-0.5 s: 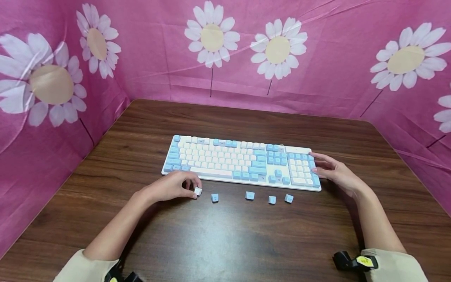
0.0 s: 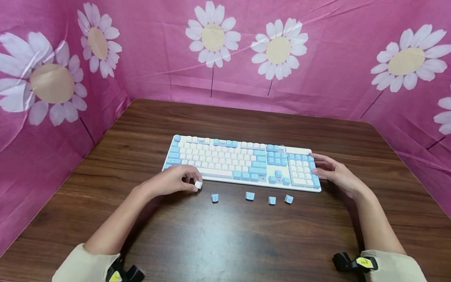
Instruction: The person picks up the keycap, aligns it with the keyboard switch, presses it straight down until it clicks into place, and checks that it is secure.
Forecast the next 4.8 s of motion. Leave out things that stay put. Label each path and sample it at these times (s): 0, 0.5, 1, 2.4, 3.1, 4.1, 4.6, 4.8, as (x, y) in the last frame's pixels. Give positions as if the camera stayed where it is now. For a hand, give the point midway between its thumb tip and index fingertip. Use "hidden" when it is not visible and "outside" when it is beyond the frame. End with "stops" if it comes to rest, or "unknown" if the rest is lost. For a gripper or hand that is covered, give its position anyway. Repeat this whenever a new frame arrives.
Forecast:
white keycap: (199, 185) (199, 167) (198, 150) (201, 136) (201, 139) stops
left hand: (203, 187) (203, 170) (202, 151) (205, 137) stops

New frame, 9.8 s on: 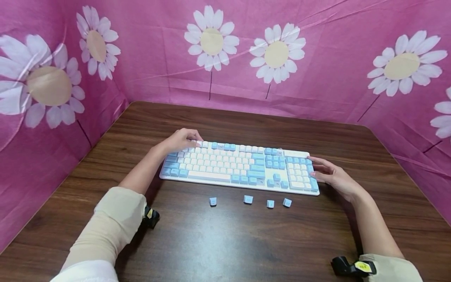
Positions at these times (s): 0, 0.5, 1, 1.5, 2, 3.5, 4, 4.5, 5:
left hand: (203, 144) (204, 144) (203, 145) (203, 145) (203, 143) (208, 147) (218, 169) (221, 189) (220, 203)

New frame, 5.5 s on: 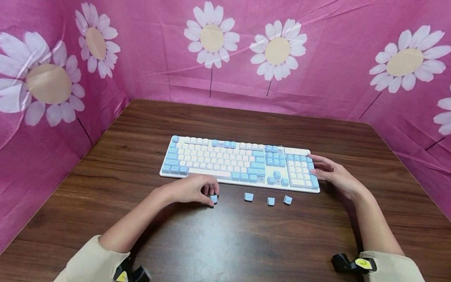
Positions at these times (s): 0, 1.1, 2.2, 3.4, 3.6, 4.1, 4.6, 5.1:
light blue keycap: (214, 199) (213, 199) (216, 190) (219, 170) (219, 165) (219, 156) (220, 149) (221, 141)
left hand: (219, 203) (218, 203) (221, 194) (224, 173) (224, 168) (224, 158) (225, 150) (226, 142)

